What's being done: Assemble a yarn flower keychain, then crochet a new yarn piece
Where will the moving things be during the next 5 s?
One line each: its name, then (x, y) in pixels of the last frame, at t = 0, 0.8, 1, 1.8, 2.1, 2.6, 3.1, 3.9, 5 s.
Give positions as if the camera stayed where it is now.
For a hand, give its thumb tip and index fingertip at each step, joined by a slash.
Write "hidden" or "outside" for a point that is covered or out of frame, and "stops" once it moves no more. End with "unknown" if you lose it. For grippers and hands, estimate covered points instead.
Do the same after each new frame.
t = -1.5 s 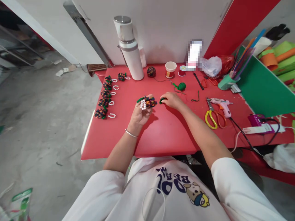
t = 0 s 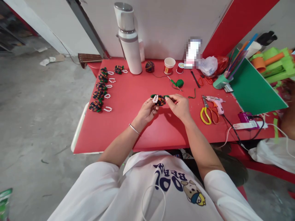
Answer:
small green crocheted leaf: (167, 97) (165, 98) (165, 99) (166, 99) (167, 100) (167, 100) (167, 100) (172, 99) (168, 103)
right hand: (166, 97)/(165, 101) (164, 102)/(163, 98) (164, 101)/(163, 98) (168, 97)/(167, 100) (169, 96)/(167, 103) (170, 96)/(168, 103) (166, 99)/(166, 98) (171, 98)/(172, 96) (168, 101)/(167, 103)

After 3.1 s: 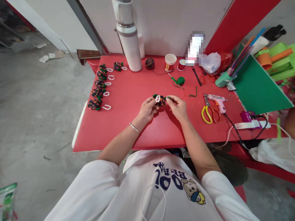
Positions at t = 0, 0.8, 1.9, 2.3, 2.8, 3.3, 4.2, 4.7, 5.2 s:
multicolored yarn flower keychain with pearl loop: (160, 101) (160, 101) (162, 102) (162, 103) (163, 104) (161, 102) (161, 101) (163, 103) (169, 109)
small green crocheted leaf: (168, 98) (173, 97) (169, 101) (170, 101) (172, 101) (169, 100) (175, 105) (179, 107) (179, 107)
pink hot glue gun: (218, 100) (218, 100) (218, 100) (218, 100) (218, 100) (218, 100) (218, 100) (219, 100) (236, 101)
left hand: (160, 97)/(155, 100) (160, 98)/(155, 101) (163, 99)/(159, 102) (164, 99)/(160, 102) (165, 99)/(161, 102) (163, 98)/(158, 101) (162, 98)/(156, 101) (164, 99)/(160, 98) (167, 112)/(167, 108)
right hand: (167, 98)/(166, 97) (172, 96)/(173, 94) (168, 100)/(167, 102) (165, 102)/(165, 98) (167, 101)/(168, 100) (170, 98)/(169, 96) (174, 103)/(173, 101) (217, 103)/(218, 100) (228, 113)/(230, 111)

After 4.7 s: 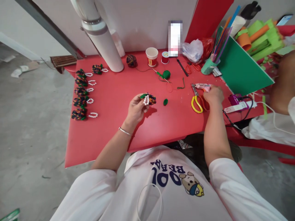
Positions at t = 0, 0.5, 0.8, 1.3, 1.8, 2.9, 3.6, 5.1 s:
multicolored yarn flower keychain with pearl loop: (149, 100) (155, 106) (158, 108) (159, 110) (159, 110) (158, 110) (155, 107) (155, 106)
pink hot glue gun: (206, 88) (220, 86) (213, 93) (196, 94) (191, 96) (191, 96) (193, 95) (204, 99)
left hand: (150, 97)/(145, 96) (154, 110)/(153, 106) (155, 112)/(157, 108) (156, 114)/(159, 110) (157, 115)/(160, 110) (155, 114)/(158, 110) (154, 110)/(153, 106) (153, 109)/(154, 106)
right hand: (205, 91)/(206, 88) (216, 99)/(217, 97) (200, 105)/(208, 102) (189, 102)/(196, 96) (188, 103)/(192, 96) (189, 103)/(191, 97) (189, 103)/(194, 102) (167, 101)/(166, 101)

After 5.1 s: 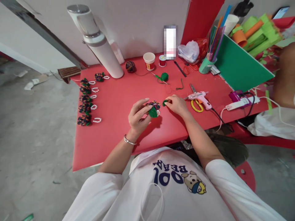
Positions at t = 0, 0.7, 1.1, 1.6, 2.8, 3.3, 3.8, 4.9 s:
multicolored yarn flower keychain with pearl loop: (154, 108) (156, 109) (156, 109) (162, 120) (164, 121) (161, 117) (160, 115) (160, 114)
small green crocheted leaf: (165, 103) (172, 97) (170, 97) (171, 100) (166, 104) (174, 97) (174, 100) (168, 109)
left hand: (152, 111)/(152, 108) (154, 111)/(154, 108) (154, 111)/(154, 108) (160, 122)/(161, 117) (162, 123)/(164, 118) (160, 119)/(161, 113) (159, 117)/(160, 112) (158, 116)/(159, 111)
right hand: (167, 103)/(166, 103) (170, 98)/(170, 95) (170, 99)/(169, 96) (166, 101)/(167, 102) (166, 104)/(164, 95) (170, 99)/(172, 96) (169, 101)/(171, 98) (166, 110)/(163, 106)

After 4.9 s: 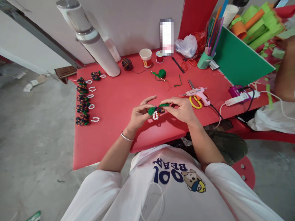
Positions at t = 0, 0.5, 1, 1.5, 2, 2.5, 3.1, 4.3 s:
multicolored yarn flower keychain with pearl loop: (157, 111) (156, 111) (156, 111) (154, 109) (154, 108) (153, 106) (154, 107) (155, 108)
left hand: (155, 113)/(156, 109) (155, 113)/(155, 109) (154, 113)/(154, 108) (153, 111)/(153, 106) (152, 110)/(152, 104) (152, 106)/(151, 102) (156, 104)/(154, 107) (154, 106)/(153, 103)
right hand: (163, 107)/(160, 104) (162, 105)/(159, 102) (163, 107)/(160, 104) (163, 106)/(159, 104) (162, 107)/(157, 104) (157, 108)/(154, 101) (155, 106)/(156, 99) (154, 106)/(155, 102)

